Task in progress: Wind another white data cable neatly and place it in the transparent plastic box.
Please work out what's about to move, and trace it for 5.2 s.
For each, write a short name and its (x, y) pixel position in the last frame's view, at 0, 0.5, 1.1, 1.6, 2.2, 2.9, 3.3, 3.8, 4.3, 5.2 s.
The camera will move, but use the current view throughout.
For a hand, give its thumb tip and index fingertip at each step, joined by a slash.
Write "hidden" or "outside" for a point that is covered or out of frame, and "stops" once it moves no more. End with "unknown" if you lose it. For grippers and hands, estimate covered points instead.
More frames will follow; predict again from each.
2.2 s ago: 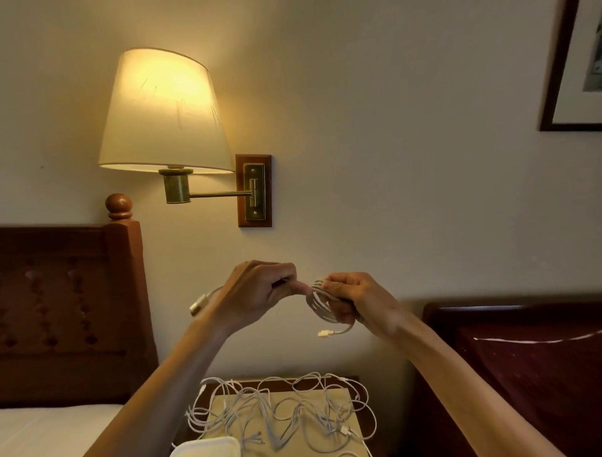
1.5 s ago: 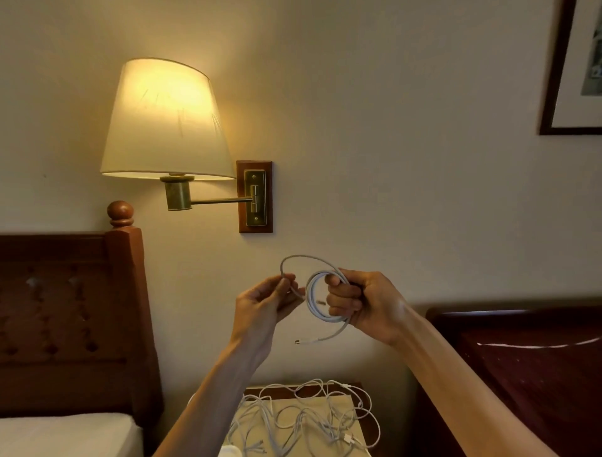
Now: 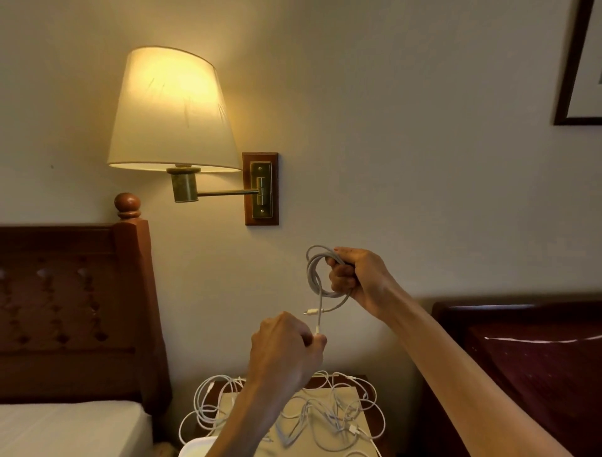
white USB data cable: (325, 274) (322, 283) (314, 287) (311, 295) (304, 283) (310, 282) (303, 280) (308, 280) (310, 284) (309, 294)
left hand: (327, 325)/(318, 344) (287, 270)/(280, 301) (297, 261)/(301, 285) (295, 276)/(304, 297) (282, 262)/(292, 286) (285, 268)/(298, 286) (279, 263)/(293, 283) (283, 264)/(296, 288) (285, 267)/(298, 290) (287, 275)/(300, 297)
right hand: (339, 254)/(332, 266) (328, 259)/(330, 271) (321, 260)/(308, 277) (341, 267)/(335, 274) (324, 284)/(332, 287) (312, 306)/(316, 288) (323, 294)/(326, 287) (342, 282)/(338, 276) (329, 288)/(317, 289) (318, 283)/(311, 273)

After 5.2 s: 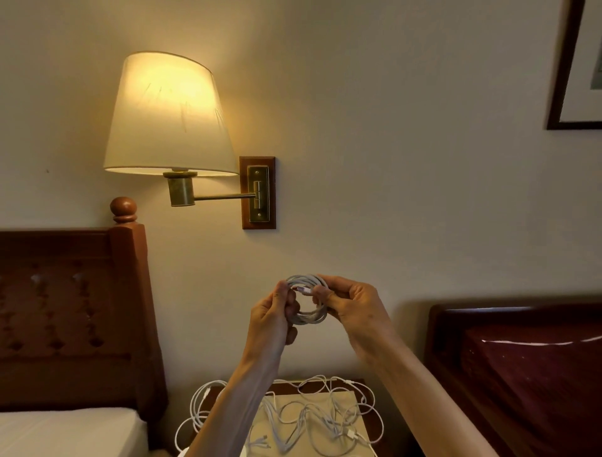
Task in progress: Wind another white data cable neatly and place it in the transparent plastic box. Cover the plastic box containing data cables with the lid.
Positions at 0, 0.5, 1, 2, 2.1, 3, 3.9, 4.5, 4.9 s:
white USB data cable: (306, 299) (311, 304) (318, 296) outside outside outside outside stops
white plastic box lid: outside outside outside outside outside outside outside (208, 438) (288, 444)
left hand: (284, 280)/(297, 301) (295, 288)/(310, 293) (290, 307)/(299, 303) outside outside outside outside/(181, 455) (178, 446)/(175, 439) (271, 425)/(275, 411)
right hand: (315, 288)/(308, 277) (326, 294)/(316, 289) (334, 292)/(324, 286) outside outside outside outside (240, 451)/(241, 456) outside/(299, 423)

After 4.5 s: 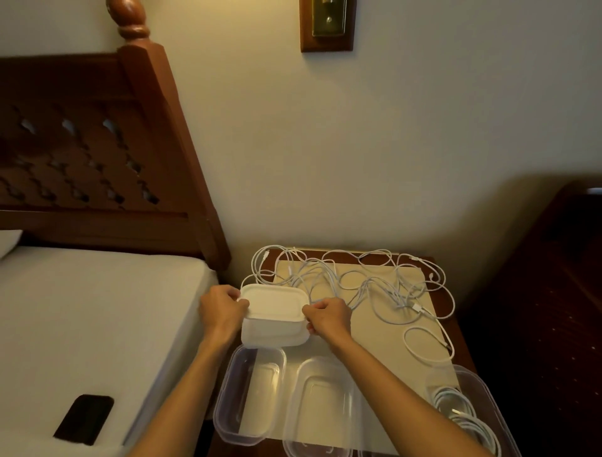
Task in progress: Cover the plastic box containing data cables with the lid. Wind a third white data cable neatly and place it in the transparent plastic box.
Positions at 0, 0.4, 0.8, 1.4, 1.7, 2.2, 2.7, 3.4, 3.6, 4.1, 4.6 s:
white plastic box lid: (274, 302) (373, 333) (490, 411) (469, 423) (469, 425) (466, 422) (458, 401) (458, 401) (458, 401) (458, 401) hidden
white USB data cable: hidden hidden hidden hidden hidden hidden hidden (379, 276) (385, 272) (387, 144) (435, 151)
left hand: (244, 300)/(241, 294) (346, 303)/(351, 290) (423, 386)/(417, 363) (427, 403)/(417, 367) (460, 411)/(443, 364) (460, 417)/(440, 369) (458, 395)/(442, 349) (366, 287)/(374, 267) (372, 272)/(381, 263) (378, 132)/(389, 131) (350, 184)/(356, 181)
right hand: (304, 311)/(305, 315) (361, 382)/(378, 303) (456, 437)/(494, 383) (470, 415)/(478, 384) (474, 410)/(468, 370) (475, 415)/(475, 372) (477, 397)/(470, 361) (388, 281)/(388, 287) (396, 274)/(393, 271) (416, 207)/(412, 211) (521, 81)/(539, 100)

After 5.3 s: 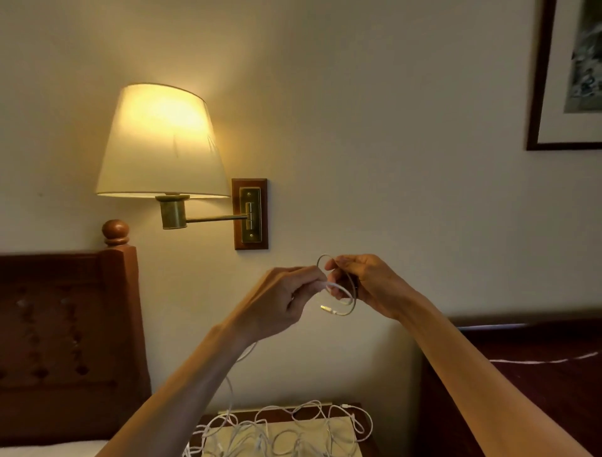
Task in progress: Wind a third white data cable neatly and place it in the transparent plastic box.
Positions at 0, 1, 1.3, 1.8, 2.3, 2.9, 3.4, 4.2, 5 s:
white USB data cable: (337, 285) (372, 255) (366, 276) (351, 275) (369, 264) (348, 283) (369, 268) (341, 305) (348, 288)
left hand: (324, 281)/(324, 289) (317, 312)/(304, 335) (360, 296)/(341, 311) (332, 239)/(329, 256) (348, 312)/(327, 333) (346, 249)/(328, 258) (287, 281)/(283, 297) (334, 281)/(317, 289) (322, 345)/(304, 365)
right hand: (336, 258)/(323, 272) (375, 226)/(372, 235) (355, 247)/(345, 266) (359, 247)/(355, 264) (370, 232)/(362, 245) (341, 252)/(334, 279) (379, 239)/(379, 247) (326, 275)/(320, 301) (348, 258)/(341, 277)

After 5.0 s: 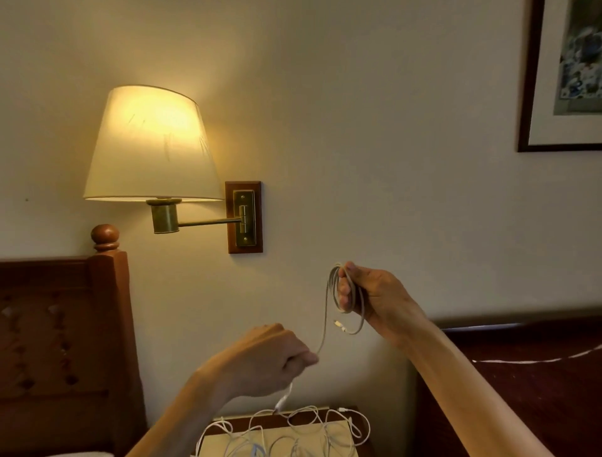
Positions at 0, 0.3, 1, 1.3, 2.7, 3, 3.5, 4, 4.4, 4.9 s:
white USB data cable: (344, 293) (335, 312) (328, 315) (340, 310) (306, 316) (308, 316) (310, 319) (311, 317) (303, 321) (299, 326)
left hand: (319, 352)/(300, 372) (339, 326)/(328, 339) (274, 295)/(267, 311) (243, 318)/(242, 332) (281, 291)/(293, 281) (292, 304)/(300, 299) (297, 300)/(308, 314) (296, 317)/(280, 346) (280, 331)/(289, 301) (290, 291)/(298, 320)
right hand: (344, 262)/(337, 282) (324, 281)/(318, 306) (339, 285)/(335, 301) (351, 281)/(344, 295) (312, 287)/(312, 309) (317, 281)/(314, 304) (318, 283)/(308, 304) (321, 278)/(312, 303) (306, 281)/(304, 306) (299, 283)/(291, 306)

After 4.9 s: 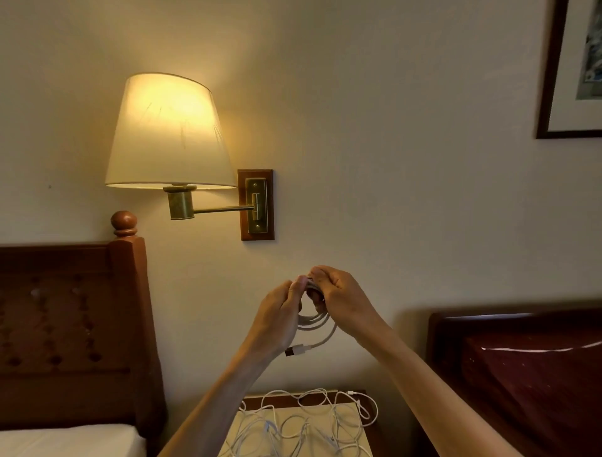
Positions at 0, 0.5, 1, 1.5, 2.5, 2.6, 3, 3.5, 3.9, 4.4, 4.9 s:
white USB data cable: (312, 307) (304, 300) (300, 300) (302, 285) (310, 282) (310, 280) (311, 282) (305, 275) (299, 296) (311, 327) (308, 323)
left hand: (303, 274)/(311, 302) (284, 274)/(298, 302) (279, 276)/(294, 304) (280, 260)/(294, 289) (289, 259)/(304, 268) (289, 256)/(303, 267) (291, 260)/(309, 274) (281, 253)/(295, 258) (274, 276)/(289, 283) (298, 313)/(303, 317) (299, 325)/(303, 325)
right hand: (313, 267)/(304, 288) (341, 293)/(335, 294) (310, 294)/(314, 290) (315, 285)/(319, 286) (326, 285)/(319, 274) (330, 294)/(323, 279) (319, 298)/(324, 287) (325, 313)/(333, 305) (318, 302)/(309, 293) (318, 302)/(306, 310) (338, 291)/(316, 305)

